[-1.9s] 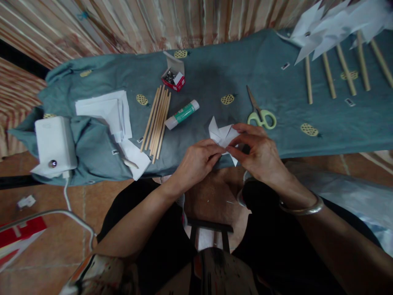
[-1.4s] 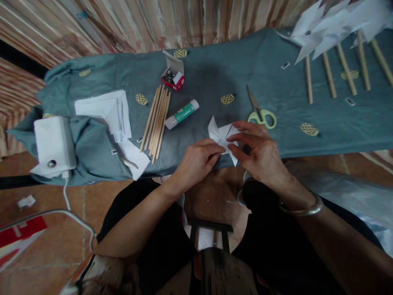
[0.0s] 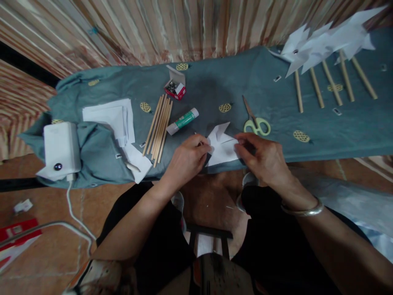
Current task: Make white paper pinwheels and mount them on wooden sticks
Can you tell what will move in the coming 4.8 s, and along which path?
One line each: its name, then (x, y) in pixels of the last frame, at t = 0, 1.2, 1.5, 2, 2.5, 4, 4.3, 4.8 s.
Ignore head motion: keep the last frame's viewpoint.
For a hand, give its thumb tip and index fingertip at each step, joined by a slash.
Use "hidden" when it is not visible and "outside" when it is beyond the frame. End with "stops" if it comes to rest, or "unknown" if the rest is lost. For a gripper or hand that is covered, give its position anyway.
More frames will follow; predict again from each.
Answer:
left hand: (208, 153)/(214, 152) (220, 164)/(225, 157) (221, 166)/(226, 161) (221, 166)/(225, 161) (220, 164)/(225, 162) (219, 166)/(222, 161) (218, 165)/(221, 162) (212, 149)/(214, 151)
right hand: (237, 145)/(232, 138) (229, 155)/(228, 154) (227, 153)/(226, 153) (226, 153)/(229, 153) (227, 154)/(227, 157) (223, 159)/(211, 151) stops

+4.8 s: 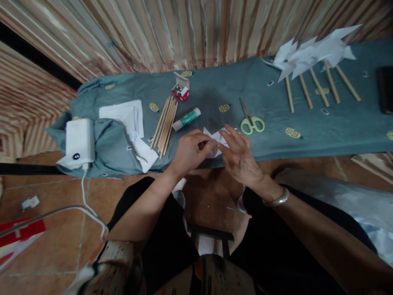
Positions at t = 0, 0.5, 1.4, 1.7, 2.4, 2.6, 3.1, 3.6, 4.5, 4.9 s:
white paper pinwheel: (216, 142) (216, 144) (213, 135) (205, 125) (211, 111) (214, 111) (208, 104) (180, 89) (215, 116) (216, 118)
left hand: (211, 142)/(214, 144) (212, 128)/(217, 130) (201, 138)/(209, 145) (200, 120)/(207, 123) (214, 116)/(216, 115) (215, 116)/(217, 114) (208, 107)/(207, 108) (182, 91)/(181, 95) (214, 119)/(215, 121) (215, 120)/(216, 124)
right hand: (225, 153)/(213, 147) (223, 155)/(215, 148) (221, 141)/(213, 140) (214, 135)/(204, 129) (220, 134)/(211, 113) (223, 132)/(214, 112) (254, 112)/(249, 106) (243, 116)/(236, 112) (214, 116)/(216, 115) (215, 118)/(216, 120)

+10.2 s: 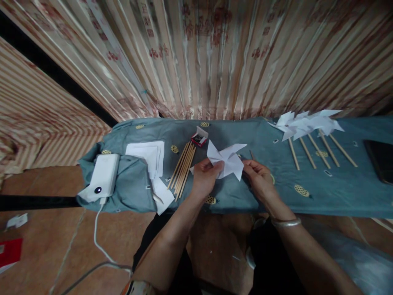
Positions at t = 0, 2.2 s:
white paper pinwheel: (224, 161) (188, 151)
left hand: (226, 163)/(224, 161) (190, 154)/(189, 151)

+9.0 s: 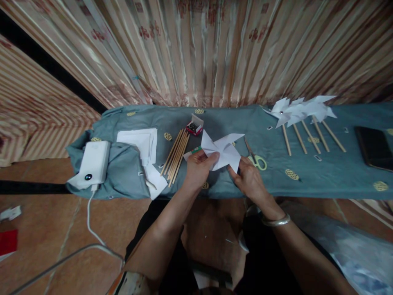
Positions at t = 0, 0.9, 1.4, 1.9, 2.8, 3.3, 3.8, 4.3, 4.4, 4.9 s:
white paper pinwheel: (220, 152) (231, 157) (230, 157) (232, 160) (234, 160) (234, 160) (233, 161) (233, 162) (232, 162) (227, 159)
left hand: (222, 153)/(219, 151) (234, 158)/(232, 158) (230, 160)/(232, 160) (235, 163)/(233, 165) (240, 165)/(237, 163) (240, 164)/(235, 164) (238, 164)/(233, 165) (239, 166)/(232, 166) (238, 165)/(231, 164) (233, 161)/(227, 158)
right hand: (230, 168)/(226, 162) (238, 164)/(238, 165) (241, 164)/(241, 166) (239, 165)/(235, 165) (238, 165)/(239, 164) (237, 165)/(252, 141) (235, 164)/(245, 146) (234, 166)/(246, 146) (234, 166)/(246, 146) (229, 161)/(238, 145)

